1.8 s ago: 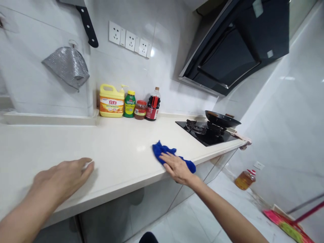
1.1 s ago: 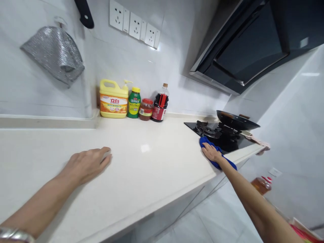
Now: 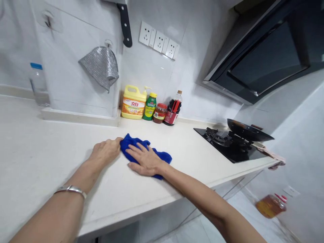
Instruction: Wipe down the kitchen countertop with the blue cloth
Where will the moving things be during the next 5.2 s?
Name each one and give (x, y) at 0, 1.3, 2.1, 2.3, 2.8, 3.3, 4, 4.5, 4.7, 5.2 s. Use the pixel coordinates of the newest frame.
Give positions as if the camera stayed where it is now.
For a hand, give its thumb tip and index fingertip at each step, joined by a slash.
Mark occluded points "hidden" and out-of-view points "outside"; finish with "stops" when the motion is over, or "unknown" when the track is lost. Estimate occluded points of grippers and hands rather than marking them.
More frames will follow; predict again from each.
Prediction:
blue cleaning cloth: (143, 153) (179, 136) (136, 133) (132, 143) (144, 183) (153, 198) (96, 209) (48, 215) (51, 219) (132, 203)
right hand: (128, 166)/(126, 150) (169, 133)/(170, 131) (122, 137)/(121, 131) (120, 153)/(114, 143) (138, 205)/(123, 191) (169, 218)/(147, 209) outside/(80, 208) outside/(4, 224) outside/(16, 229) (134, 231)/(123, 203)

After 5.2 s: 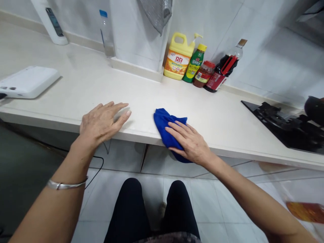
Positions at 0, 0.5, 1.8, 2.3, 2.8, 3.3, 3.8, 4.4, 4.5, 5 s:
blue cleaning cloth: (171, 132) (216, 139) hidden hidden hidden (170, 157) (140, 156) (139, 162) (143, 173) (114, 188)
left hand: (129, 113)/(128, 106) (135, 114)/(130, 110) (128, 118)/(128, 113) (126, 117)/(128, 114) (125, 117)/(128, 113) (124, 119)/(127, 114) (124, 117)/(128, 116) (119, 126)/(127, 124) (122, 151)/(131, 140) (101, 195)/(119, 177)
right hand: (171, 148)/(165, 128) (213, 153)/(215, 136) unknown

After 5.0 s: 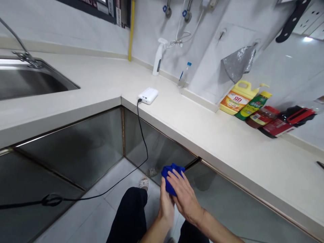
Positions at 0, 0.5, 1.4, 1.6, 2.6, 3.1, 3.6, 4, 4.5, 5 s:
blue cleaning cloth: (172, 177) (167, 164) (140, 131) (133, 127) hidden hidden (164, 165) (161, 151) (135, 146) (144, 147)
left hand: (163, 177)/(173, 171) (166, 169)/(166, 166) (148, 132)/(143, 132) (140, 128)/(136, 128) unknown
right hand: (174, 193)/(167, 177) (191, 128)/(188, 120) (187, 131)/(186, 121) stops

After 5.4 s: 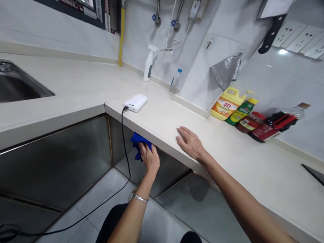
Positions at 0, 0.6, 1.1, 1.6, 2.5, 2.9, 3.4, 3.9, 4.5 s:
blue cleaning cloth: (141, 144) (171, 165) (162, 159) (135, 140) (112, 124) (132, 139) (161, 159) (180, 172) (183, 176)
left hand: (152, 145)/(146, 140) (186, 174)/(184, 169) (174, 165)/(171, 160) (144, 146)/(144, 142) (123, 129)/(121, 125) (144, 145)/(144, 140) (174, 167)/(173, 160) (191, 182)/(192, 173) (196, 187)/(198, 179)

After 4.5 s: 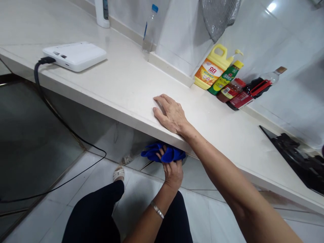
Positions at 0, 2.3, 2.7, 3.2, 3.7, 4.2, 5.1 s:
blue cleaning cloth: (163, 153) (180, 222) (230, 206) (232, 181) (214, 174) (183, 156) (222, 174)
left hand: (176, 161)/(178, 153) (179, 205)/(174, 203) (173, 132)/(176, 121) (162, 119)/(164, 111) (160, 121)/(165, 112) (159, 123)/(166, 112) (162, 119)/(164, 112)
right hand: (153, 109)/(152, 100) (187, 218)/(175, 201) (242, 204)/(235, 195) (220, 178)/(231, 173) (205, 172)/(214, 164) (173, 160)/(179, 149) (213, 177)/(217, 167)

